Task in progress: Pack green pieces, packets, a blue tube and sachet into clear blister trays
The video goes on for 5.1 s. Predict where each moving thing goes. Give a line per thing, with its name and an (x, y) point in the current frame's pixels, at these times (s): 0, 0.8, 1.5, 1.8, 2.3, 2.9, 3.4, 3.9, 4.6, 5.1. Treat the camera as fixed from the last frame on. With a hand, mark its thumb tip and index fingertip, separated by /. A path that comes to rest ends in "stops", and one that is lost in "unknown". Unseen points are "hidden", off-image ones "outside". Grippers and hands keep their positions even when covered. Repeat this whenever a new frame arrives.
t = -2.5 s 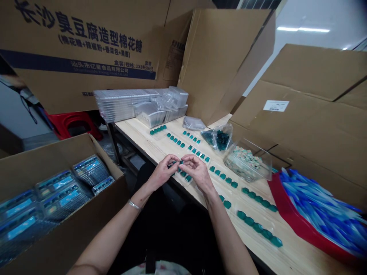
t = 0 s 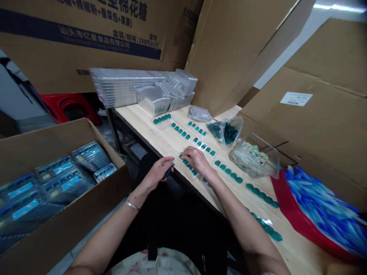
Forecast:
bunch of green pieces: (168, 172) (172, 167) hidden hidden hidden hidden (163, 160) (168, 158) (169, 160) (164, 154)
left hand: (175, 160)/(176, 159) (177, 151)/(177, 151) (178, 151)/(180, 152) (179, 154)/(179, 152) (178, 156)/(179, 154) (171, 160)/(173, 159) (164, 148)/(170, 151) (168, 145)/(173, 148) (173, 146)/(174, 148) (171, 150)/(173, 152)
right hand: (181, 155)/(179, 156) (182, 150)/(182, 146) (184, 152)/(181, 149) (187, 154)/(181, 149) (183, 154)/(182, 151) (181, 150)/(178, 150) (179, 151)/(176, 153) (173, 156)/(169, 152) (180, 145)/(179, 145) (174, 152)/(173, 149)

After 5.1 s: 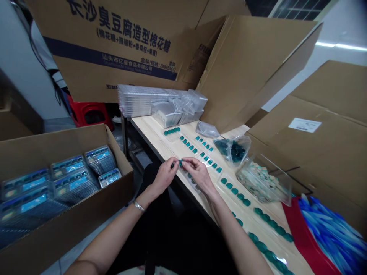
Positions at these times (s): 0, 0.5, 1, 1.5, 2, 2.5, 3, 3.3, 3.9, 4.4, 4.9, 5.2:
bunch of green pieces: (173, 165) (169, 166) (167, 166) (166, 165) (166, 163) (169, 166) (173, 166) (175, 168) (173, 167) (173, 167) (163, 166) hidden
green plastic piece: (180, 163) (182, 157) (176, 157) (176, 156) (177, 157) hidden hidden hidden hidden (176, 157) stops
left hand: (179, 162)/(181, 165) (174, 168)/(176, 165) (174, 163)/(176, 165) (172, 163)/(173, 161) (173, 162)/(173, 161) (171, 151)/(176, 153) (179, 152)/(179, 154) (181, 156)/(180, 156) (180, 155)/(179, 157) (178, 155)/(178, 158) (173, 153)/(171, 155) (177, 152)/(175, 154)
right hand: (182, 164)/(181, 161) (182, 156)/(181, 154) (177, 158)/(175, 161) (176, 157)/(176, 156) (178, 158)/(174, 158) (173, 162)/(170, 159) (183, 154)/(183, 151) (182, 155)/(181, 152) (185, 154)/(182, 152) (187, 154)/(183, 150) (187, 152)/(183, 149) (182, 153)/(178, 151)

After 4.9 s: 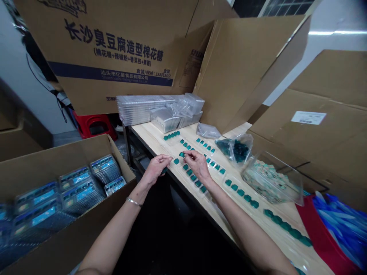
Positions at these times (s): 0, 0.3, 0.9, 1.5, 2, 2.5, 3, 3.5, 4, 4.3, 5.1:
bunch of green pieces: (163, 171) hidden hidden hidden (156, 166) (164, 165) (166, 167) hidden hidden hidden hidden
green plastic piece: (182, 154) (178, 156) (176, 154) (172, 158) hidden hidden hidden hidden hidden hidden (173, 157)
left hand: (172, 158)/(171, 160) (176, 156)/(174, 158) (171, 158)/(172, 158) (170, 165)/(172, 166) (161, 154)/(162, 156) (166, 154)/(166, 155) (169, 153)/(170, 155) (172, 155)/(173, 156) (168, 155)/(170, 154) (169, 155)/(171, 155) (167, 161)/(170, 161)
right hand: (187, 155)/(183, 153) (182, 157)/(177, 156) (177, 154)/(176, 151) (173, 156)/(170, 158) (170, 158)/(170, 155) (165, 163)/(165, 159) (174, 151)/(174, 153) (174, 154)/(173, 151) (175, 156)/(171, 153) (173, 152)/(172, 151) (170, 153)/(168, 154)

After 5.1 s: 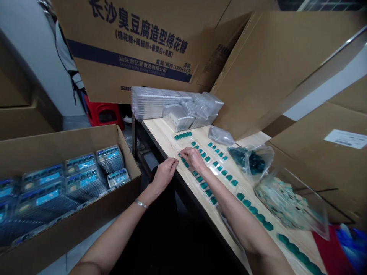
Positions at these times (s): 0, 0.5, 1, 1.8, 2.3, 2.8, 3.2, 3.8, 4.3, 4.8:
bunch of green pieces: hidden (169, 163) (175, 161) hidden hidden hidden hidden hidden hidden (181, 168)
green plastic piece: hidden hidden (180, 156) (183, 154) (185, 157) (187, 159) (189, 164) (197, 160) (194, 160) (191, 161)
left hand: (178, 163)/(180, 164) (170, 152)/(170, 154) (176, 150)/(174, 152) (180, 151)/(181, 152) (181, 152)/(182, 153) (186, 152)/(185, 155) (189, 156)/(186, 159) (185, 155)/(182, 158) (192, 159)/(190, 161) (190, 157)/(187, 161)
right hand: (181, 154)/(178, 155) (173, 166)/(171, 160) (184, 156)/(183, 151) (185, 157)/(186, 151) (189, 160)/(189, 154) (189, 163)/(189, 157) (193, 167)/(190, 161) (202, 164)/(200, 157) (195, 164)/(195, 158) (197, 162)/(194, 157)

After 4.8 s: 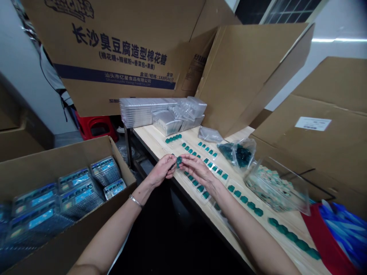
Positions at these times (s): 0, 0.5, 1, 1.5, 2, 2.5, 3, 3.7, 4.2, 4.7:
bunch of green pieces: (170, 168) (168, 167) (168, 166) hidden hidden hidden hidden (160, 159) hidden hidden
green plastic piece: (179, 160) (176, 160) (175, 157) (172, 156) (173, 149) (169, 153) (167, 153) hidden hidden hidden
left hand: (177, 157)/(176, 161) (175, 157)/(172, 161) (175, 160)/(171, 163) (173, 157)/(170, 161) (165, 154)/(165, 157) (167, 159)/(169, 161) (169, 160)/(168, 161) (162, 150)/(161, 154) (163, 149)/(163, 153) unknown
right hand: (184, 160)/(182, 157) (181, 161)/(183, 156) (180, 158)/(182, 150) (175, 159)/(174, 158) (172, 150)/(173, 148) (170, 152)/(167, 153) (167, 153)/(164, 153) (165, 156)/(164, 154) (168, 157)/(170, 152) (169, 159)/(172, 152)

